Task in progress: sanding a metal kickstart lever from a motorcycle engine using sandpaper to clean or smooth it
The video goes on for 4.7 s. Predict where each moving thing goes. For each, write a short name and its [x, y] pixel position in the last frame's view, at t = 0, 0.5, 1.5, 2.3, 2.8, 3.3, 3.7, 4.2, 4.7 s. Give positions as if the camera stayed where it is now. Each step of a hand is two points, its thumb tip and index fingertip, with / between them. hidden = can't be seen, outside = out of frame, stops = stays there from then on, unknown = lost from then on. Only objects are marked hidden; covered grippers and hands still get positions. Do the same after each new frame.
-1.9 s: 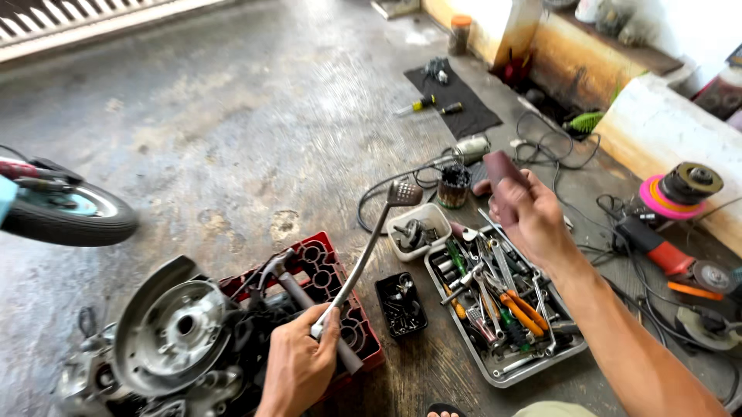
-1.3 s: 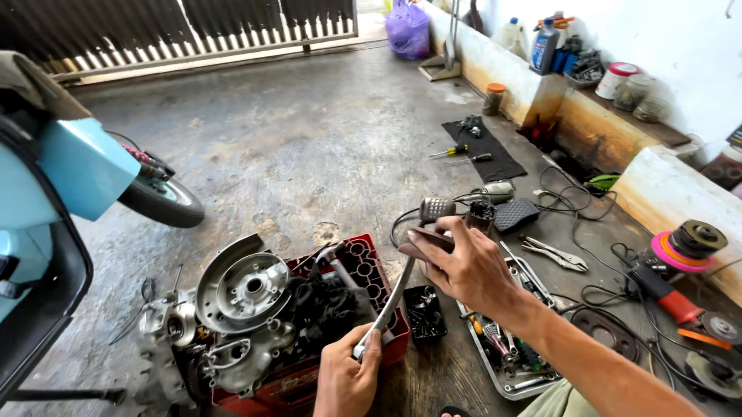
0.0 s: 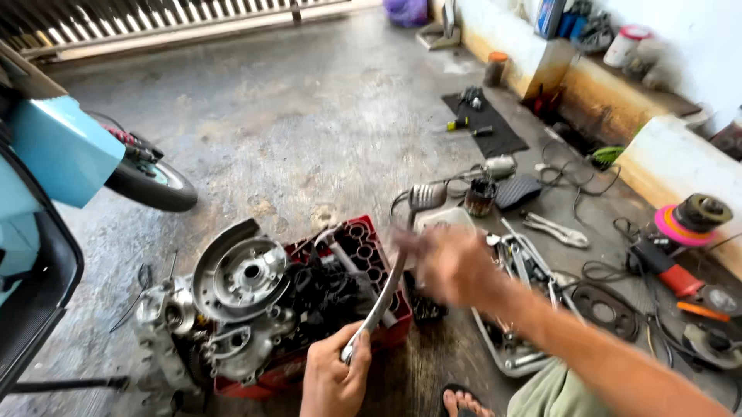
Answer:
curved metal kickstart lever: [397, 273] [395, 275] [395, 278] [395, 278] [393, 279] [392, 279] [387, 278] [382, 276] [379, 277]
folded brown sandpaper: [408, 243] [404, 256] [404, 269] [412, 251] [401, 269] [417, 232] [397, 274] [399, 264] [390, 275]
right hand: [415, 249]/[401, 217] [415, 250]/[409, 232] [427, 238]/[452, 261] [416, 279]/[398, 253] [412, 294]/[404, 279] [423, 254]/[404, 247] [408, 289]/[410, 284] [406, 286]/[409, 286] [402, 294]/[407, 292]

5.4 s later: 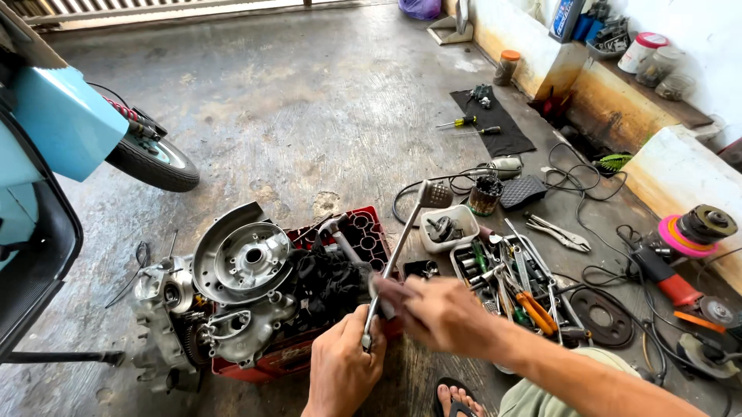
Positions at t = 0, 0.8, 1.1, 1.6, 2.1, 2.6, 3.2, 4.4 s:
folded brown sandpaper: [390, 292] [409, 269] [406, 275] [406, 253] [390, 274] [398, 265] [401, 249] [477, 183]
left hand: [376, 320]/[372, 306] [370, 325]/[378, 322] [366, 324]/[374, 321] [366, 327]/[372, 318] [368, 329]/[371, 317] [368, 326]/[371, 318] [368, 334]/[371, 324] [392, 336]/[381, 309]
right hand: [405, 272]/[384, 251] [403, 283]/[393, 253] [413, 293]/[401, 279] [418, 281]/[393, 270] [407, 295]/[391, 273] [407, 287]/[389, 259] [407, 269]/[386, 249] [471, 209]/[459, 219]

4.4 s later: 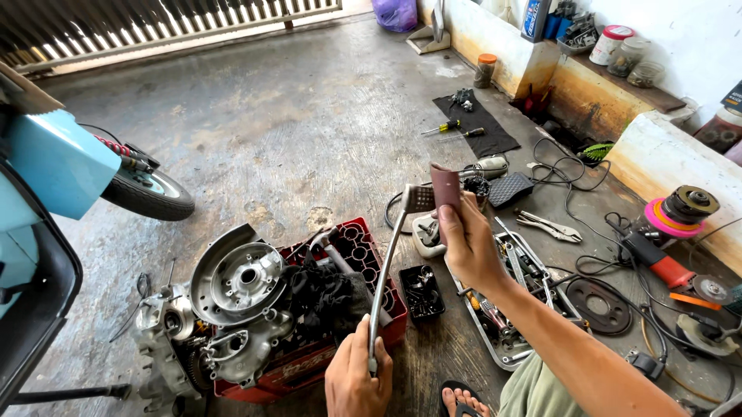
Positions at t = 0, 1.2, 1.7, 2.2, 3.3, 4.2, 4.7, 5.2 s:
curved metal kickstart lever: [383, 272] [377, 255] [369, 256] [367, 259] [365, 256] [359, 264] stops
folded brown sandpaper: [445, 189] [436, 194] [412, 206] [402, 218] [413, 201] [392, 221] [377, 237] [360, 266]
left hand: [380, 343]/[368, 318] [360, 328]/[359, 311] [345, 331]/[351, 311] [344, 327]/[351, 309] [339, 330]/[354, 311] [339, 330]/[356, 311] [333, 325]/[354, 315] [334, 320]/[356, 308]
right hand: [441, 214]/[434, 225] [430, 223]/[428, 187] [400, 246]/[392, 213] [399, 247]/[391, 213] [410, 230]/[408, 195] [377, 251]/[369, 223] [372, 271]/[357, 242] [365, 295]/[343, 279]

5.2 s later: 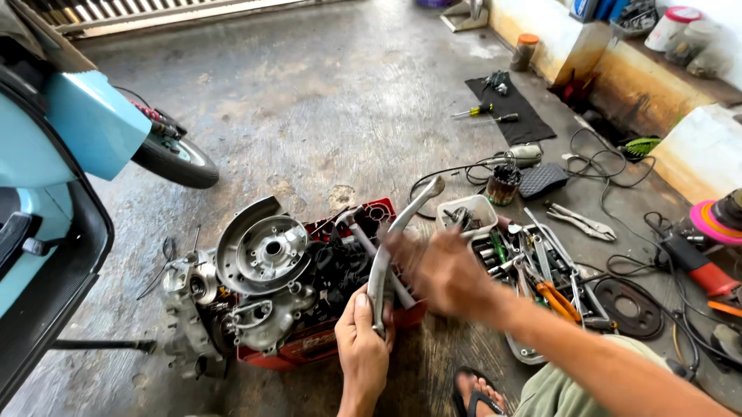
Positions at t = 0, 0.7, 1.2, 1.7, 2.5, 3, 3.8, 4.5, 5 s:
curved metal kickstart lever: [387, 243] [408, 186] [393, 187] [405, 184] [404, 185] [395, 192] [403, 192] [411, 181] [404, 192]
folded brown sandpaper: [397, 243] [425, 176] [426, 164] [393, 206] [394, 211] [409, 192] [429, 176] [396, 207] [412, 190]
left hand: [363, 295]/[386, 285] [383, 211]/[404, 216] [366, 216]/[388, 216] [369, 211]/[393, 216] [355, 201]/[399, 222] [348, 201]/[396, 219] [365, 210]/[402, 223] [366, 210]/[403, 228] [374, 211]/[400, 217]
right hand: [398, 273]/[378, 254] [420, 194]/[417, 178] [404, 206]/[399, 195] [389, 229]/[382, 210] [396, 224]/[383, 216] [405, 211]/[399, 195] [414, 212]/[414, 193] [405, 231]/[393, 207] [418, 213]/[406, 183]

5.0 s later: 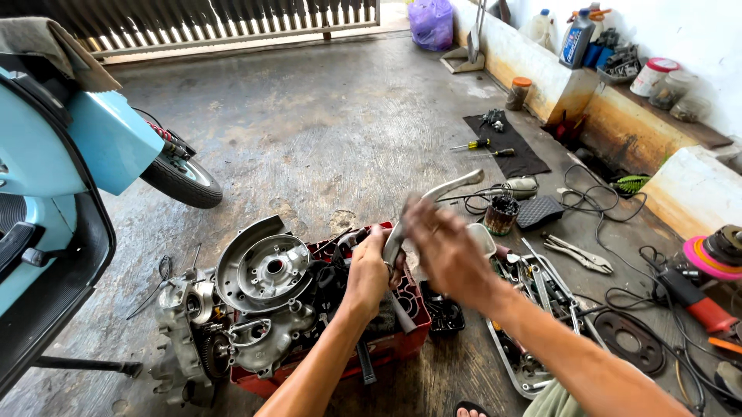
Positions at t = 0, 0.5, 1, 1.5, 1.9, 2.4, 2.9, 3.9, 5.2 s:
folded brown sandpaper: [417, 213] [431, 200] [441, 196] [434, 202] [454, 191] [443, 194] [446, 190] [432, 195] [448, 189]
left hand: [380, 233]/[405, 239] [345, 233]/[404, 246] [363, 233]/[408, 257] [387, 246]/[405, 263] [385, 241]/[396, 264] [386, 242]/[389, 271] [386, 245]/[392, 266] [388, 244]/[404, 265] [373, 240]/[391, 272]
right hand: [423, 236]/[412, 206] [432, 241]/[416, 211] [434, 237]/[414, 211] [439, 234]/[423, 204] [455, 203]/[464, 171] [450, 209]/[457, 173] [458, 207]/[453, 173] [445, 216]/[444, 192] [443, 229]/[426, 198]

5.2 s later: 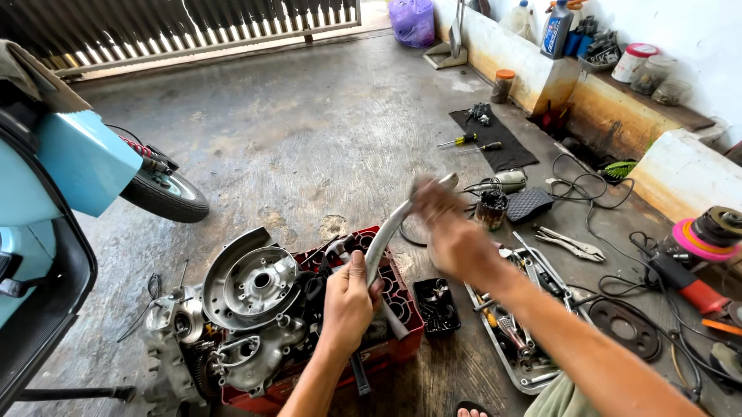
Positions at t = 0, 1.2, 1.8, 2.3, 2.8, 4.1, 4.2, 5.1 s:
curved metal kickstart lever: [395, 219] [379, 225] [348, 236] [353, 230] [371, 245] [377, 257] [380, 255] [384, 234]
folded brown sandpaper: [427, 192] [376, 223] [353, 232] [369, 198] [391, 217] [400, 232] [404, 224] [407, 190]
left hand: [353, 249]/[374, 280] [354, 249]/[369, 270] [325, 265]/[347, 261] [335, 262]/[356, 276] [351, 278]/[370, 292] [362, 291]/[377, 315] [366, 291]/[375, 320] [365, 290]/[382, 311]
right hand: [424, 233]/[405, 202] [388, 254]/[368, 225] [367, 262]/[343, 231] [375, 237]/[360, 203] [395, 266]/[375, 231] [395, 278]/[378, 249] [404, 264]/[397, 226] [409, 226]/[398, 192]

